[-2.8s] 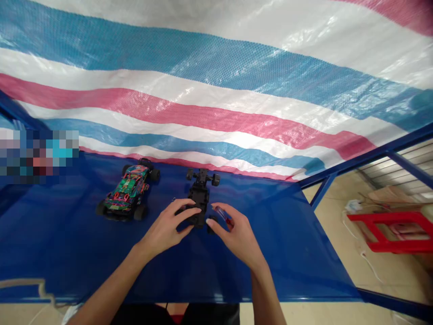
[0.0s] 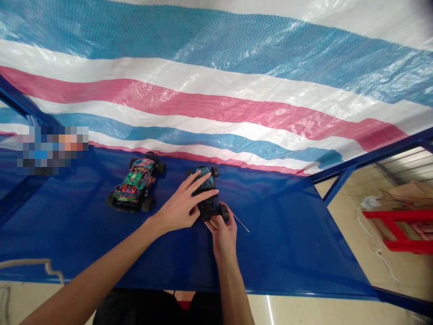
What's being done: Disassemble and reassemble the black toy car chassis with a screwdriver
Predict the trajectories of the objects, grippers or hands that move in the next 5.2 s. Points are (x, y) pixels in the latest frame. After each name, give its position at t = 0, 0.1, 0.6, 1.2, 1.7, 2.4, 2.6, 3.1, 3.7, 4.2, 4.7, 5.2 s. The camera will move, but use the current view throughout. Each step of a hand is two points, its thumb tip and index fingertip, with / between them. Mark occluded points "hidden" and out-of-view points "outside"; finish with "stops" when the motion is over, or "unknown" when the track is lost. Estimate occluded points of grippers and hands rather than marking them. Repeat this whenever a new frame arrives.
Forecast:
left hand: (194, 204)/(218, 193) (198, 210)/(216, 194) (204, 203)/(218, 194) (204, 204)/(218, 196) (204, 204)/(219, 196) (203, 202)/(218, 193) (203, 201)/(217, 192) (201, 202)/(218, 194) (201, 201)/(218, 193) (200, 202)/(218, 194) (205, 200)/(220, 191) (198, 188)/(207, 181)

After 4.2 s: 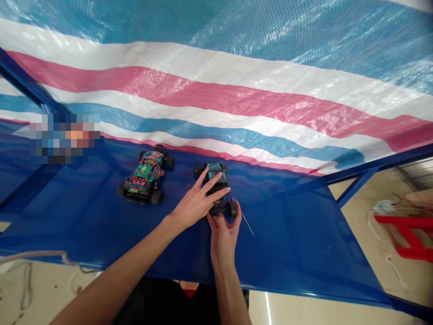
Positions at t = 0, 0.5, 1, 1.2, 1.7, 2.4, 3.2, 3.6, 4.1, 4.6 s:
black toy car chassis: (216, 187) (216, 186) (212, 183) (209, 179) (207, 182) (212, 190) stops
axle assembly with two black wheels: (221, 209) (221, 207) (218, 208) (216, 211) (220, 211) (242, 211) (264, 178) (262, 182) (255, 183) (256, 179)
left hand: (208, 198)/(228, 190) (214, 196)/(230, 187) (207, 184)/(217, 176) (202, 177)/(210, 172) (193, 188)/(190, 172) (199, 211)/(203, 194) (259, 182)/(265, 178) (247, 187)/(267, 169) (243, 189)/(264, 171) (244, 187)/(263, 168)
right hand: (216, 211)/(236, 202) (217, 213)/(234, 200) (221, 208)/(231, 204) (221, 207)/(229, 203) (224, 202)/(230, 195) (247, 202)/(255, 194) (260, 182)/(260, 175) (268, 175)/(271, 172) (253, 187)/(246, 178) (255, 185)/(251, 172)

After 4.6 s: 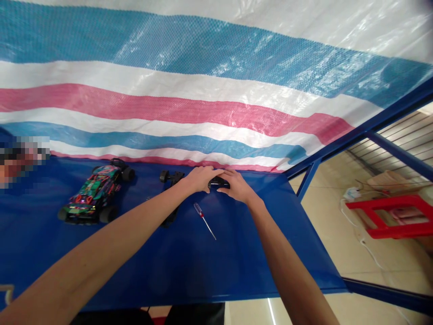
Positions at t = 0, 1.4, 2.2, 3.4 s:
black toy car chassis: (170, 199) (172, 196) (176, 199) (173, 180)
screwdriver with clear and red handle: (204, 219) (204, 219) (203, 210) (199, 208)
left hand: (207, 192)/(223, 172) (175, 209)/(179, 204) (189, 194)/(173, 173) (160, 198)/(166, 167)
right hand: (219, 189)/(214, 176) (197, 173)/(201, 169) (197, 207)/(197, 203) (190, 202)/(195, 203)

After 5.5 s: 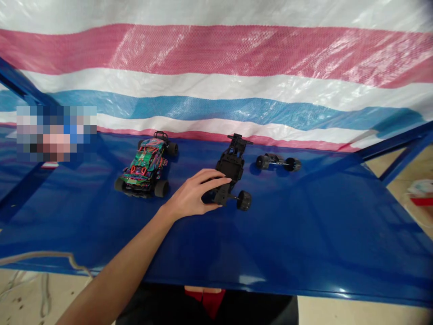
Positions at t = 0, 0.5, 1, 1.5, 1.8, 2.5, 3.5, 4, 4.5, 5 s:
screwdriver with clear and red handle: hidden hidden hidden (252, 148) (243, 147) (234, 154) (246, 157) (251, 155) (245, 157) (243, 157)
left hand: (223, 203)/(233, 181) (228, 205)/(233, 175) (237, 211)/(237, 175) (242, 211)/(235, 173) stops

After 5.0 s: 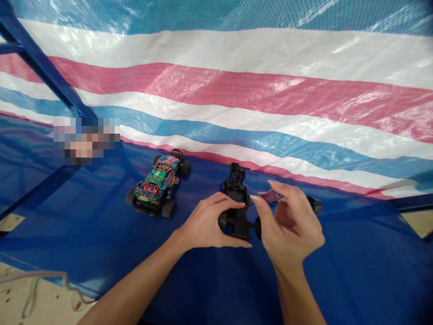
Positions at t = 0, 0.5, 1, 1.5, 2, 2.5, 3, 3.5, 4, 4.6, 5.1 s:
screwdriver with clear and red handle: (260, 199) (255, 200) (253, 196) (252, 196) (249, 196) (255, 200) (251, 200) (255, 196) (255, 195) (255, 197) (256, 199)
left hand: (251, 251)/(247, 207) (250, 247)/(244, 207) (249, 244)/(244, 207) stops
right hand: (254, 194)/(271, 180) (248, 197)/(264, 185) (251, 198)/(266, 177) (250, 196)/(271, 174) (248, 195)/(259, 177) (248, 195)/(261, 184) (247, 199)/(261, 183) (255, 199)/(272, 175) (256, 199)/(277, 175) (253, 201)/(268, 179) (252, 199)/(278, 180)

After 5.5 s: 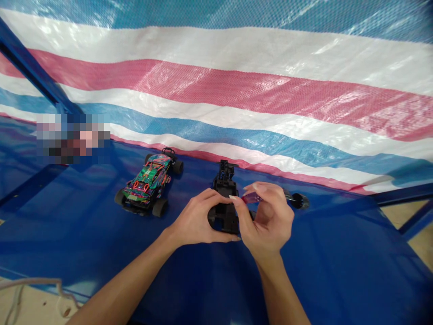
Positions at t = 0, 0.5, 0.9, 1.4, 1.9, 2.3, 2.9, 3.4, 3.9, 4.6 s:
screwdriver with clear and red handle: (244, 200) (240, 197) (243, 198) (244, 194) (244, 195) (242, 197) (243, 193) (249, 189) (259, 187) (249, 186)
left hand: (237, 238)/(234, 207) (236, 236)/(233, 208) (236, 238)/(234, 207) (236, 238)/(234, 206) (238, 240)/(234, 206) (238, 241)/(234, 207) (239, 243)/(234, 205) (240, 243)/(235, 202) (225, 202)/(228, 201) (201, 199)/(205, 198)
right hand: (237, 196)/(249, 184) (236, 199)/(250, 184) (239, 197)/(255, 180) (241, 196)/(263, 178) (238, 195)/(260, 180) (234, 197)/(251, 181) (238, 193)/(262, 175) (247, 193)/(279, 167) (256, 189)/(293, 167) (244, 189)/(271, 169)

